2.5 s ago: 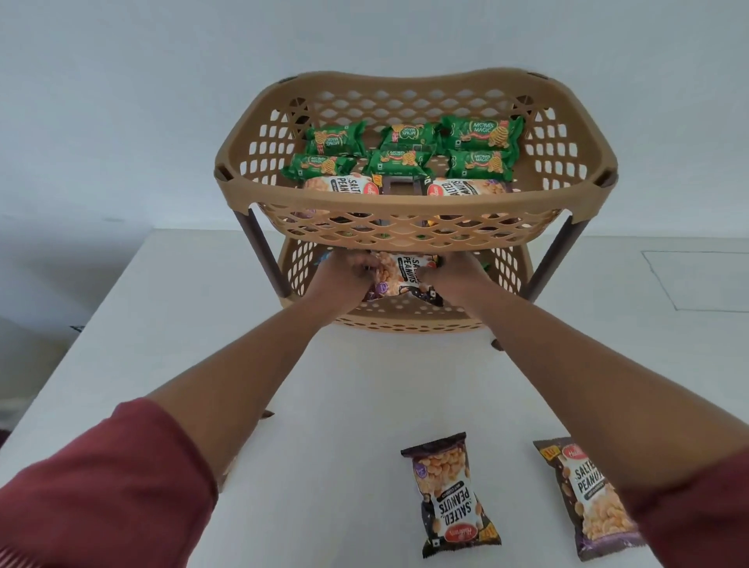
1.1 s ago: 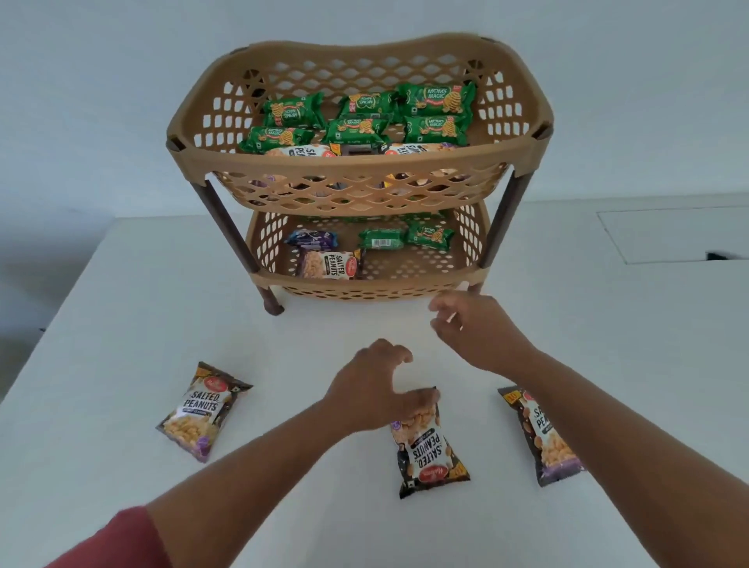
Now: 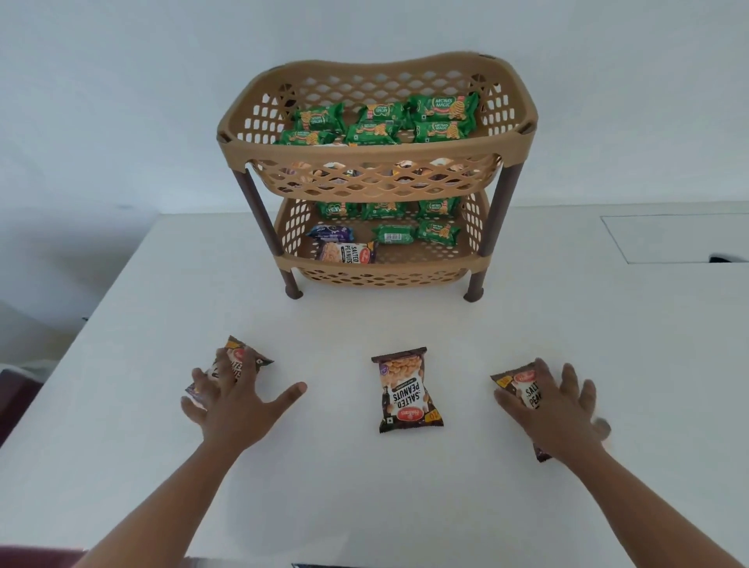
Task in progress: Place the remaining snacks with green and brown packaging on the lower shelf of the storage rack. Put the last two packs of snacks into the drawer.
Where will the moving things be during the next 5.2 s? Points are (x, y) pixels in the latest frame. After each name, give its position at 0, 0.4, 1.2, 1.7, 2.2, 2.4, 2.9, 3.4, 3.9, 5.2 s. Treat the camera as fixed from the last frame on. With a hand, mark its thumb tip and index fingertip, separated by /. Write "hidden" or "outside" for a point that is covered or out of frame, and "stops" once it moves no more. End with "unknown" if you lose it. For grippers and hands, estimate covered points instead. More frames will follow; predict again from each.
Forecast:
brown salted peanuts packet: (532, 404) (474, 392) (407, 234) (417, 249) (415, 257) (416, 255) (418, 251) (418, 251) (418, 251) hidden
brown salted peanuts packet: (231, 375) (270, 376) (275, 373) (278, 373) (278, 373) (279, 373) (278, 372) (208, 427) (92, 432) (74, 426)
brown salted peanuts packet: (406, 390) (406, 390) (406, 390) (406, 390) (406, 390) (406, 390) (394, 390) (302, 416) (144, 406) (132, 382)
left hand: (302, 383)/(251, 352) (337, 383)/(287, 354) (277, 371)/(251, 352) (278, 370)/(255, 355) (278, 370)/(255, 355) (278, 371)/(256, 356) (269, 388)/(259, 351) (209, 446)/(186, 419) (98, 438)/(81, 434) (112, 524)/(81, 509)
right hand: (496, 395)/(533, 363) (466, 406)/(481, 353) (415, 246)/(391, 213) (398, 261)/(392, 237) (398, 253)/(402, 249) (378, 257)/(385, 260) (398, 403)/(392, 370) (302, 426)/(302, 385) (151, 418)/(155, 392) (159, 467)/(149, 439)

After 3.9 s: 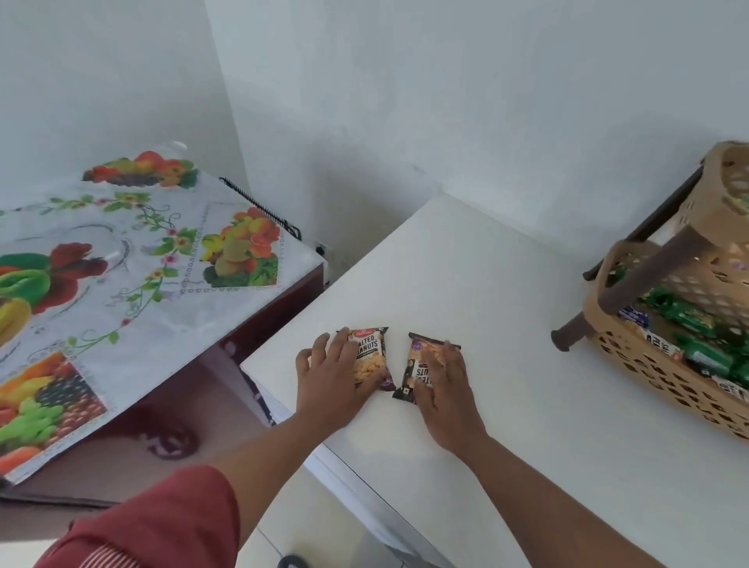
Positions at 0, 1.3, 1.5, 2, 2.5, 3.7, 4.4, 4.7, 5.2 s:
brown salted peanuts packet: (367, 358) (358, 344) (358, 344) (358, 344) (358, 344) (358, 344) (360, 343) (353, 348) (308, 464)
brown salted peanuts packet: (426, 370) (406, 335) stops
white drawer: hidden (379, 514) (379, 514) (360, 489) (347, 484) (305, 551) stops
left hand: (382, 372)/(354, 352) (373, 457)/(349, 422) (363, 474)/(355, 440) (364, 475)/(357, 464) (336, 455)/(348, 456) outside (354, 330)/(327, 358) (360, 352)/(342, 352) (313, 463)/(307, 442)
right hand: (421, 382)/(424, 358) (416, 433)/(411, 398) (411, 440)/(403, 421) (387, 428)/(382, 413) (388, 428)/(382, 410) (387, 425)/(384, 406) (387, 427)/(383, 410) stops

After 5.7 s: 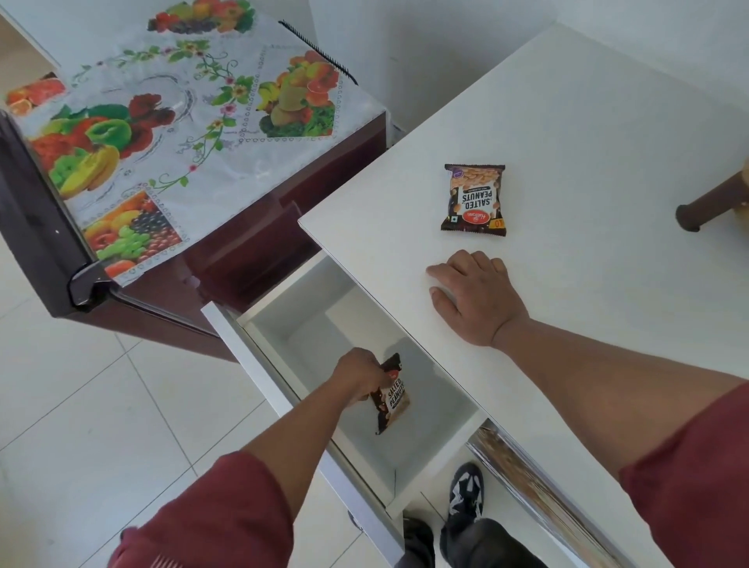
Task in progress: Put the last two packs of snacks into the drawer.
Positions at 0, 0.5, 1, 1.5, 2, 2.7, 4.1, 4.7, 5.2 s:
brown salted peanuts packet: (390, 394) (385, 420) (392, 429) (389, 427) (385, 399) stops
brown salted peanuts packet: (474, 199) (474, 199) (474, 199) (474, 199) (474, 199) (425, 204) (338, 355) (336, 369) (343, 370)
left hand: (390, 385)/(376, 383) (370, 406)/(361, 403) (388, 409)/(385, 402) (384, 412)/(388, 422) (447, 196)/(440, 169) (414, 179)/(408, 151) (347, 338)/(332, 337) (316, 348)/(316, 335) (330, 374)/(328, 375)

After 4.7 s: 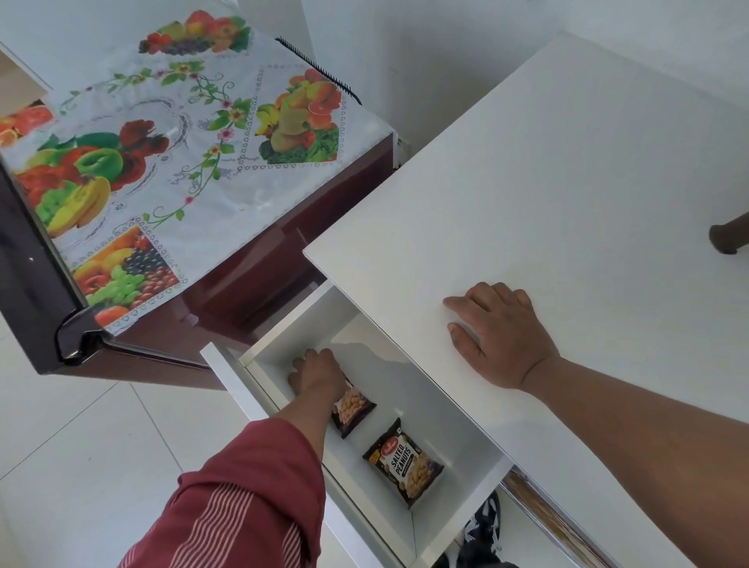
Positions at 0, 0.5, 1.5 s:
brown salted peanuts packet: (346, 402) (354, 404) (369, 381)
white drawer: (365, 427) (365, 427) (381, 420)
left hand: (325, 380)/(324, 365) (341, 409)/(338, 409) (369, 388)/(346, 335)

